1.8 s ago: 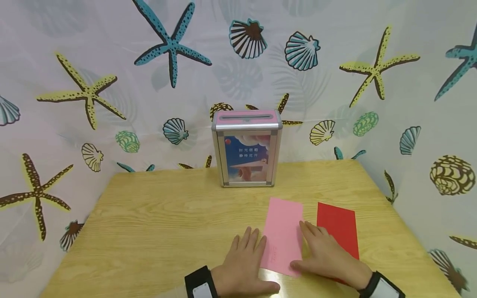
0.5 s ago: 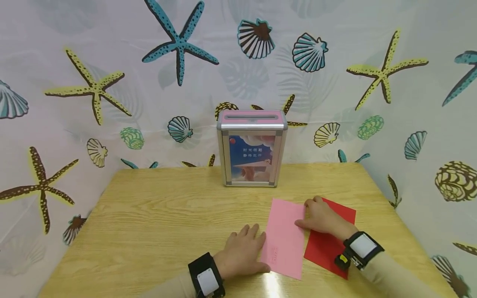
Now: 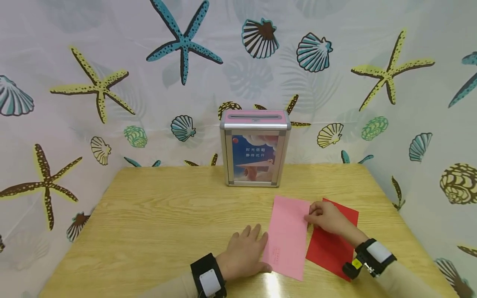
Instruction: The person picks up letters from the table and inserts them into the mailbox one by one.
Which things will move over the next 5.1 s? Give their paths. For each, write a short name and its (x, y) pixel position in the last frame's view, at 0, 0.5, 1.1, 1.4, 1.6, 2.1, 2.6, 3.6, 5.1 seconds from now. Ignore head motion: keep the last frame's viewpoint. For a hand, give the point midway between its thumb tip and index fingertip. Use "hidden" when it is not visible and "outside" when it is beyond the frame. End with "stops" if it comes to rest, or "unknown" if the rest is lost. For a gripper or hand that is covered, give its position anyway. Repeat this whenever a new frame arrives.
pink envelope: (287, 236) (288, 235) (287, 235) (281, 214) (278, 203) (268, 166) (269, 120) (261, 82) (258, 109)
left hand: (269, 246) (270, 246) (267, 226) (262, 211) (258, 201) (249, 169) (248, 127) (244, 97) (243, 104)
right hand: (303, 216) (300, 240) (297, 239) (293, 236) (289, 232) (273, 197) (278, 142) (276, 103) (277, 96)

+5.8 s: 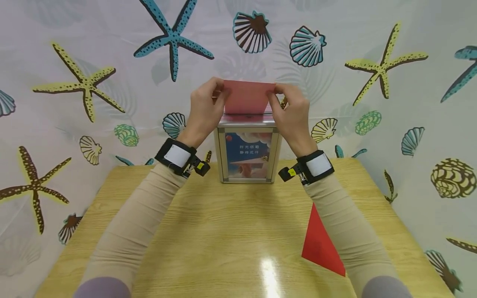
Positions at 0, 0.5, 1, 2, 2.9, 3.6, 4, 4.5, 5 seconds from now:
red envelope: (323, 239) (323, 239) (323, 239) (323, 239) (323, 239) (327, 235) (321, 233) (268, 234) (249, 233)
left hand: (232, 93) (234, 92) (237, 93) (238, 133) (247, 229) (240, 235) (244, 239) (250, 244) (245, 250)
right hand: (268, 93) (268, 90) (270, 92) (283, 135) (300, 224) (339, 213) (331, 208) (279, 204) (259, 203)

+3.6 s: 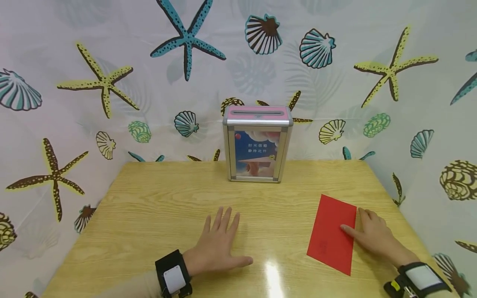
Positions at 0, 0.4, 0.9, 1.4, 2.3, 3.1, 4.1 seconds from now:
red envelope: (333, 233) (327, 231) (275, 229) (256, 227) (258, 224) (257, 216) (261, 129)
left hand: (247, 230) (251, 235) (256, 240) (252, 246) (252, 248) (246, 227) (240, 136)
right hand: (346, 214) (338, 208) (286, 203) (265, 201) (267, 220) (269, 227) (269, 159)

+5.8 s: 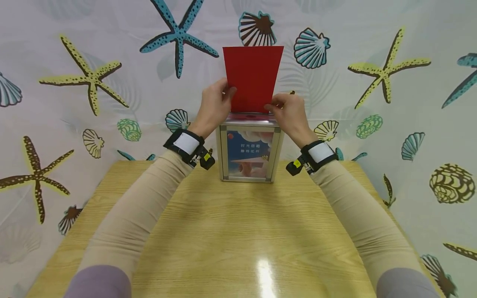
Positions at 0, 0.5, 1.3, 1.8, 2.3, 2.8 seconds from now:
red envelope: (252, 85) (253, 94) (251, 102) (253, 96) (252, 97) hidden
left hand: (239, 92) (239, 97) (239, 95) (238, 86) (237, 83) unknown
right hand: (266, 108) (267, 104) (267, 100) (271, 91) (270, 91) unknown

